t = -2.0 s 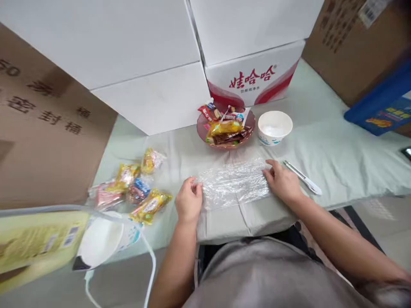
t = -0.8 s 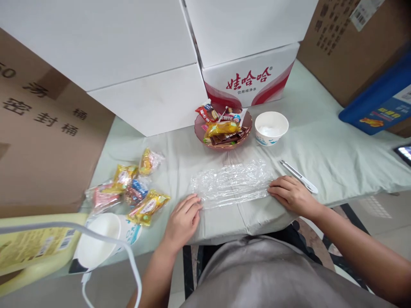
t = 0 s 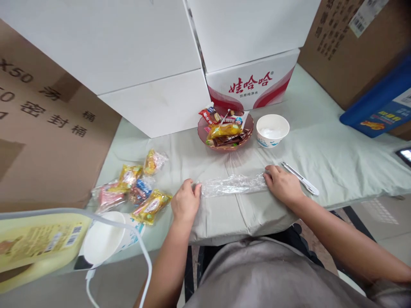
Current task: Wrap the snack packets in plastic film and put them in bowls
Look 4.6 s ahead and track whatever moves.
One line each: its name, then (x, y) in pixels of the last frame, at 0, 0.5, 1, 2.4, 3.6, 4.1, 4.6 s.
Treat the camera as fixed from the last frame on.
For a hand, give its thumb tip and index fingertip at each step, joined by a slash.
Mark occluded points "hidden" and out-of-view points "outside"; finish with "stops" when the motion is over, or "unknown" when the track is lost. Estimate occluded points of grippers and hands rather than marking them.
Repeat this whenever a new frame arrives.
clear plastic film: (232, 185) (233, 184) (239, 196) (240, 187) (249, 199) (247, 187) (251, 185)
left hand: (196, 185)/(192, 183) (235, 204)/(231, 182) (268, 225)/(271, 209) (233, 171)/(235, 168) (250, 192)/(258, 183) (237, 186)/(251, 168) (245, 186)/(244, 176)
right hand: (266, 173)/(266, 170) (252, 192)/(250, 176) (273, 221)/(261, 208) (242, 224)/(238, 197) (250, 215)/(247, 213) (245, 177)/(248, 175) (259, 166)/(257, 164)

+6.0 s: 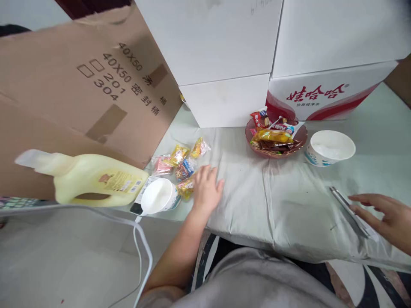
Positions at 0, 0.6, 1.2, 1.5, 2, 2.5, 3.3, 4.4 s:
white utility knife: (353, 213) (329, 205) (326, 198) (302, 206) (369, 219) stops
yellow snack packet: (186, 187) (268, 200) (294, 193) (293, 194) (290, 195) (297, 192) (296, 206) (313, 174)
clear plastic film: (187, 189) (270, 201) (296, 193) (294, 194) (287, 193) (297, 193) (293, 225) (284, 215)
left hand: (221, 181)/(217, 170) (265, 206)/(267, 191) (280, 201)/(285, 195) (277, 200)/(275, 184) (271, 194)/(266, 178) (256, 185)/(257, 181) (269, 236)/(276, 241) (267, 216)/(273, 198)
right hand: (350, 209)/(348, 200) (330, 211)/(323, 199) (324, 202)/(320, 191) (303, 208)/(293, 199) (309, 207)/(317, 187) (340, 201)/(339, 199) (291, 236)/(284, 229) (325, 176)/(315, 175)

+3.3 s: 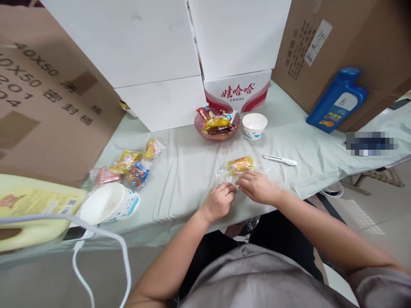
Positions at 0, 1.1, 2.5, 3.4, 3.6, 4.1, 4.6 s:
yellow snack packet: (240, 165) (248, 143) (218, 116) stops
clear plastic film: (238, 175) (237, 177) (234, 173) (235, 178) (235, 179) (234, 169) (231, 161)
left hand: (230, 198)/(236, 200) (227, 187)/(228, 170) (226, 176)/(224, 175) (224, 178)/(220, 181) (220, 176)/(217, 179) (217, 181)/(213, 163) (213, 183)/(212, 186)
right hand: (241, 187)/(237, 187) (252, 139)/(250, 143) (244, 169)/(240, 160) (250, 181)/(249, 166) (250, 167)/(247, 166) (247, 164)/(246, 149) unknown

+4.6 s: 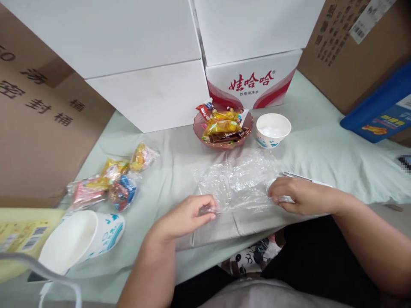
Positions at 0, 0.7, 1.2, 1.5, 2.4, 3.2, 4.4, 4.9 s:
clear plastic film: (240, 182) (237, 189) (244, 190) (241, 191) (236, 190) (234, 193) (239, 212) (247, 214)
left hand: (216, 216)/(214, 219) (201, 189)/(197, 175) (226, 198)/(225, 186) (235, 212)/(232, 183) (200, 214)/(202, 218) (196, 194)/(198, 191) (270, 242)/(261, 210) (246, 211)/(239, 192)

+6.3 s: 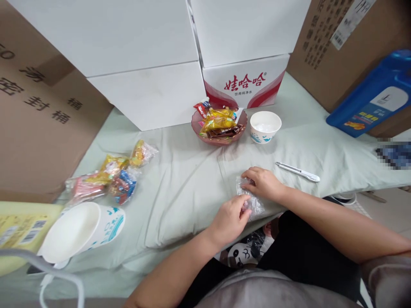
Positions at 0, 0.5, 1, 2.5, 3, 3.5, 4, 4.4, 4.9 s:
white utility knife: (298, 172) (298, 172) (298, 172) (298, 172) (298, 172) (298, 172) (298, 172) (298, 172) (252, 168)
clear plastic film: (249, 196) (250, 192) (244, 191) (271, 109) hidden hidden hidden hidden hidden
yellow snack packet: (139, 153) (139, 153) (139, 153) (139, 153) (139, 153) (142, 153) (155, 149) (170, 145) (232, 172)
clear plastic film: (145, 152) (145, 152) (145, 152) (145, 152) (145, 152) (142, 152) (155, 149) (172, 146) (233, 174)
left hand: (247, 210)/(251, 197) (252, 219)/(257, 209) (244, 205)/(244, 199) (236, 195)/(235, 180) (243, 197)/(236, 180) unknown
right hand: (244, 184)/(241, 179) (255, 168)/(253, 162) (250, 202)/(247, 206) (273, 119)/(265, 120) (227, 123)/(231, 122) (151, 160)/(142, 154) (218, 179)/(211, 180) (282, 166)/(283, 163) (255, 173)/(250, 168)

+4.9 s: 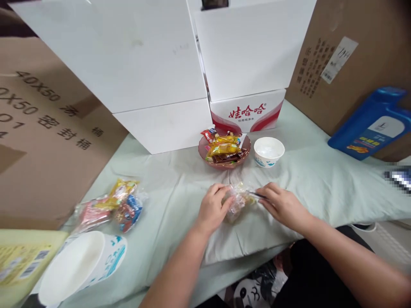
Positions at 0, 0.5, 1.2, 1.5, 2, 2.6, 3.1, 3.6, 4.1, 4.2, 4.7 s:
white utility knife: (258, 196) (281, 180) (294, 187) stops
yellow snack packet: (238, 198) (243, 198) (239, 196) (239, 196) (242, 195) (206, 140) (202, 145) stops
clear plastic film: (238, 201) (248, 194) (233, 192) (237, 189) (239, 217) (232, 209) (241, 208) (236, 215) (234, 209) (233, 209) (228, 209)
left hand: (232, 197)/(233, 190) (226, 204)/(232, 185) (225, 207)/(231, 204) (226, 201)/(226, 190) (235, 208)/(241, 198) (210, 146)/(206, 141) (237, 253)/(237, 226) (206, 236)/(206, 238) (204, 207)/(201, 192) (201, 204)/(197, 191) (194, 200)/(190, 191)
right hand: (261, 200)/(256, 194) (279, 182)/(277, 178) (254, 206)/(250, 200) (255, 196)/(252, 189) (257, 207)/(249, 196) (257, 207)/(252, 201) (274, 222)/(265, 213) (278, 223)/(272, 222) (261, 200)/(255, 188) (264, 198)/(257, 188) (261, 201)/(260, 195)

